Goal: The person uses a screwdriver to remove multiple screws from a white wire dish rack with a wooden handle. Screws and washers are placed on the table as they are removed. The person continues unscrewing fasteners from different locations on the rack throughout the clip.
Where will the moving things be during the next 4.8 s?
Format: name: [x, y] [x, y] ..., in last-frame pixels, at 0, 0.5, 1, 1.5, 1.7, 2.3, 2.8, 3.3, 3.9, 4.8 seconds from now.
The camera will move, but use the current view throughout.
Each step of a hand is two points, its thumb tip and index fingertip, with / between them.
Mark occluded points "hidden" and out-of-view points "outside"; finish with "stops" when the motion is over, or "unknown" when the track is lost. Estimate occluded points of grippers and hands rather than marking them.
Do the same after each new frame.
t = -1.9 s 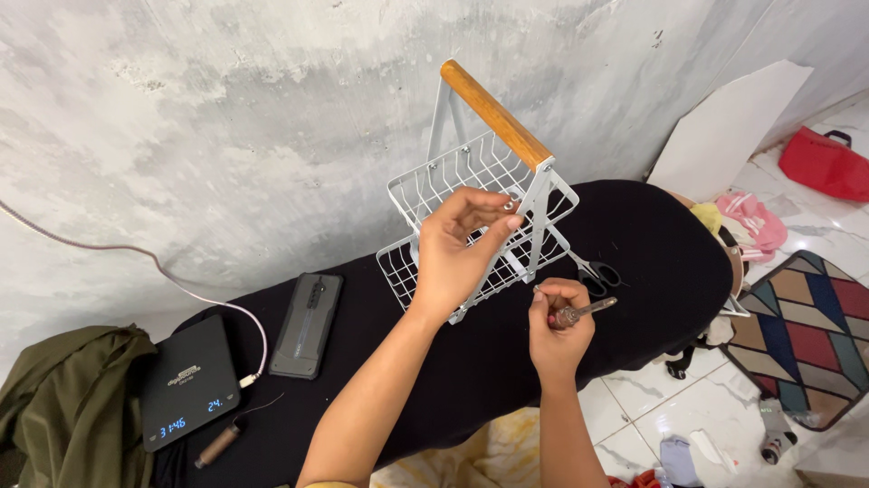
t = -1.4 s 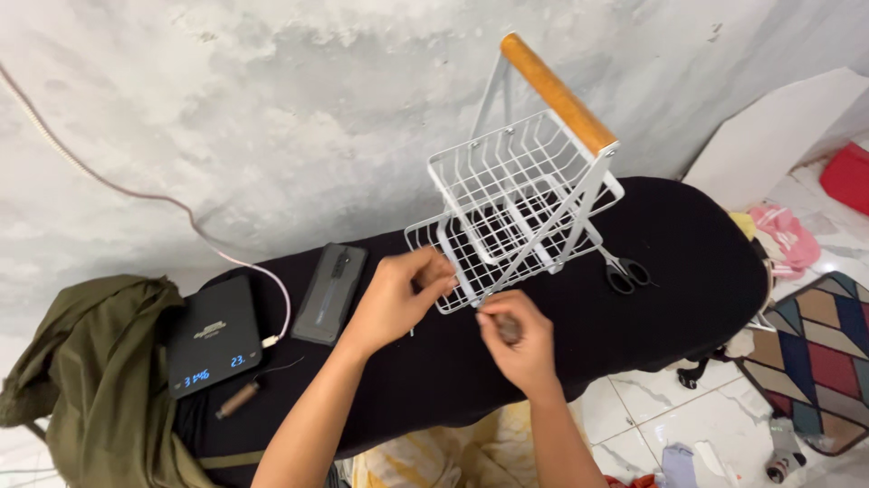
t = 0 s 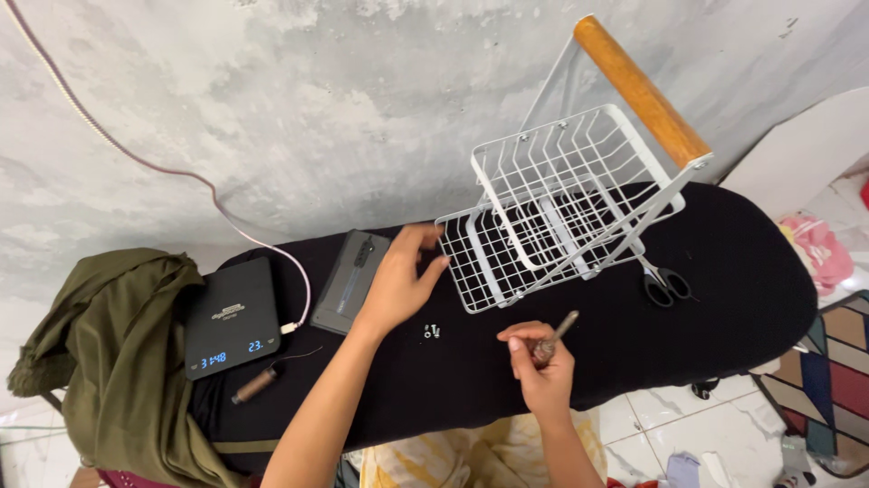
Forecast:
white wire rack with wooden handle: [570, 190] [563, 193] [573, 220] [581, 218] [581, 198] [603, 182] [624, 186] [611, 189] [586, 179] [582, 176]
pink-handled screwdriver: [550, 343] [600, 350] [668, 279] [679, 271] [717, 279] [736, 321] [710, 324] [671, 329] [649, 323] [650, 326]
left hand: [445, 260]/[438, 231] [499, 181]/[505, 181] [511, 193]/[508, 211] [516, 207]/[519, 216] [521, 219]/[525, 216] [623, 246]/[623, 241] [564, 229]/[543, 207] [576, 230]/[583, 216] [586, 244]/[594, 231] [582, 246]/[595, 232]
right hand: [512, 339]/[511, 339] [560, 341]/[559, 342] [645, 290]/[669, 272] [668, 289]/[692, 276] [687, 287]/[718, 277] [718, 354]/[730, 312] [726, 361]/[737, 344] [699, 365]/[703, 345] [677, 357]/[686, 343] [658, 361]/[683, 354]

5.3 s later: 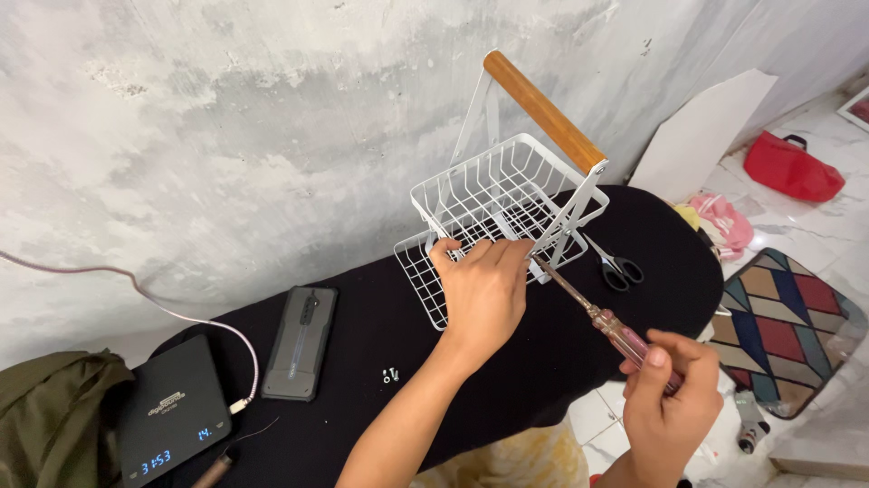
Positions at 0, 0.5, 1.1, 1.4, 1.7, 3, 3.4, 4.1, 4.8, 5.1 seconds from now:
right hand: [649, 345]/[657, 339] [634, 360]/[665, 349] [630, 364]/[661, 344] [633, 348]/[650, 347] [637, 356]/[662, 348] [651, 354]/[661, 348] [643, 361]/[661, 347] [644, 361]/[669, 347] [635, 359]/[664, 343] [628, 359]/[646, 350]

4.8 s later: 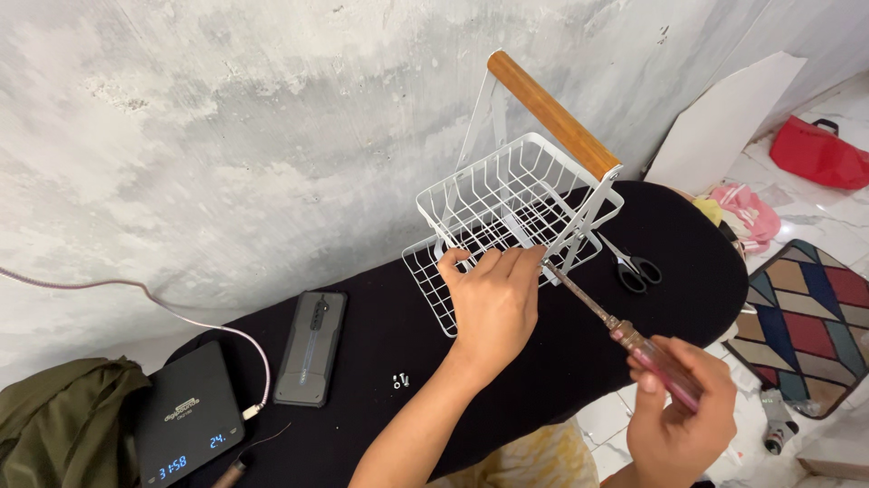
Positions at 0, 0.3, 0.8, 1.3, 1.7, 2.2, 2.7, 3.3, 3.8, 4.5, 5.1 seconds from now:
right hand: [649, 366]/[679, 350] [642, 366]/[660, 357] [648, 359]/[663, 346] [652, 361]/[665, 348] [643, 374]/[673, 351] [640, 364]/[663, 353] [635, 369]/[652, 362] [635, 371]/[646, 360] [629, 370]/[647, 363] [635, 362]/[674, 362] [643, 368]/[655, 357]

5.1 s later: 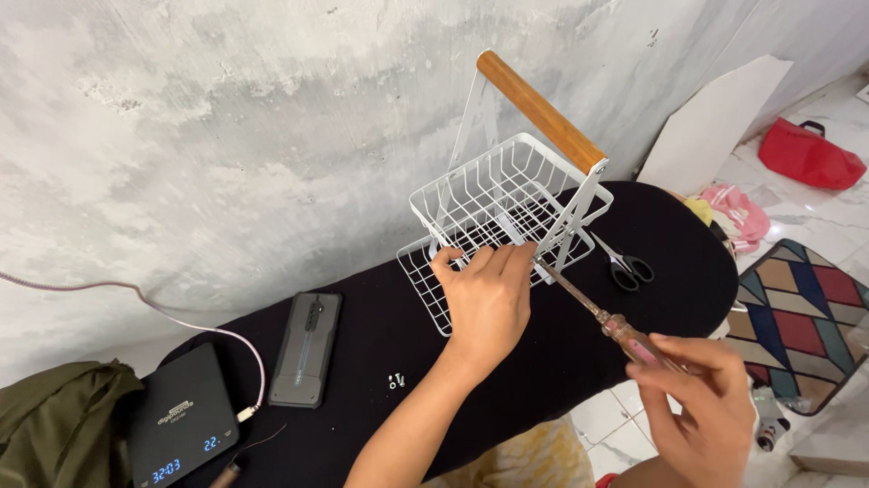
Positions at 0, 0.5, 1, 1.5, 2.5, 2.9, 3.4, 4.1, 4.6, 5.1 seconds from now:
pink-handled screwdriver: [614, 325] [613, 327] [613, 328] [615, 328] [619, 328] [621, 330] [624, 329] [619, 315] [572, 283] [585, 293]
small silver screw: hidden hidden hidden hidden hidden hidden hidden [542, 260] [541, 262] [558, 273]
right hand: [637, 363]/[648, 352] [638, 366]/[650, 354] [636, 363]/[657, 356] [647, 359]/[672, 349] [656, 364]/[685, 355] [643, 363]/[691, 358] [652, 360]/[672, 364] [666, 309]/[682, 309] [542, 264]/[550, 265] [556, 279]/[570, 277]

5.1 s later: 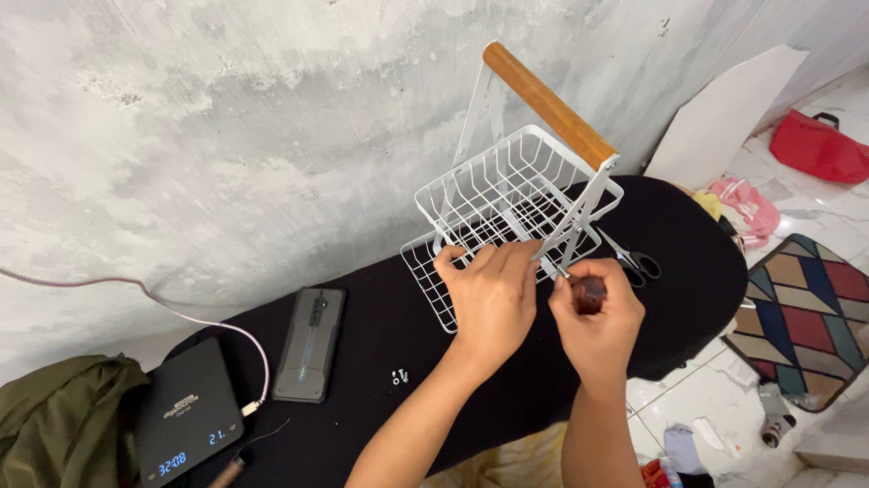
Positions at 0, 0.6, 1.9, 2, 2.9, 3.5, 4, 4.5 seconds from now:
pink-handled screwdriver: [588, 293] [606, 320] [510, 386] [514, 384] [589, 371] [672, 314] [659, 302] [659, 301]
small silver screw: [561, 272] [582, 298] [414, 372] [417, 371] hidden hidden hidden [423, 368]
left hand: [532, 261]/[538, 247] [537, 252]/[537, 254] [401, 370]/[395, 370] [400, 366]/[395, 368] [458, 327]/[449, 322] [573, 252]/[577, 223] [568, 250]/[579, 227] [574, 244]/[578, 231]
right hand: [559, 278]/[573, 276] [578, 304]/[589, 301] [417, 372]/[419, 365] [420, 373]/[421, 367] [597, 329]/[596, 325] [730, 348]/[737, 344] [712, 342]/[721, 332] [712, 340]/[726, 333]

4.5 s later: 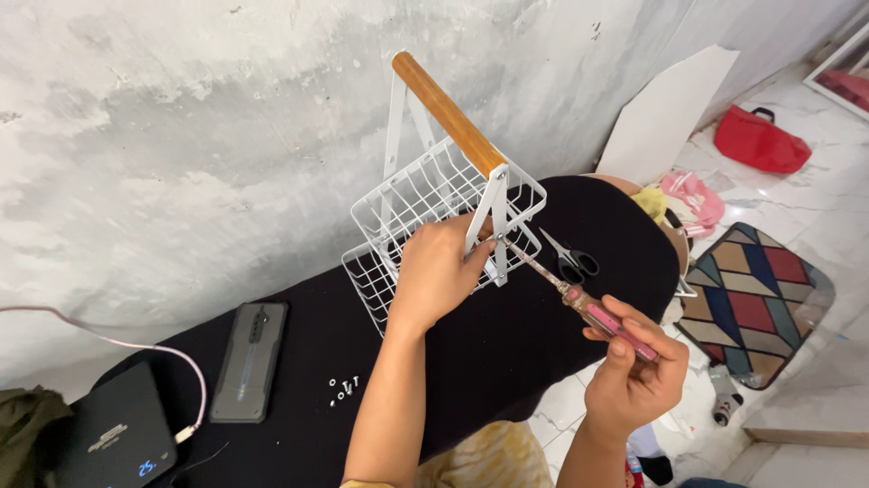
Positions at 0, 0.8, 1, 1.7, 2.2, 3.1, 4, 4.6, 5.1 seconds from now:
right hand: [621, 331]/[636, 324] [582, 346]/[585, 343] [597, 334]/[625, 319] [602, 338]/[626, 317] [587, 336]/[609, 323] [610, 326]/[628, 322] [594, 336]/[618, 328] [595, 338]/[629, 328] [589, 343]/[621, 336]

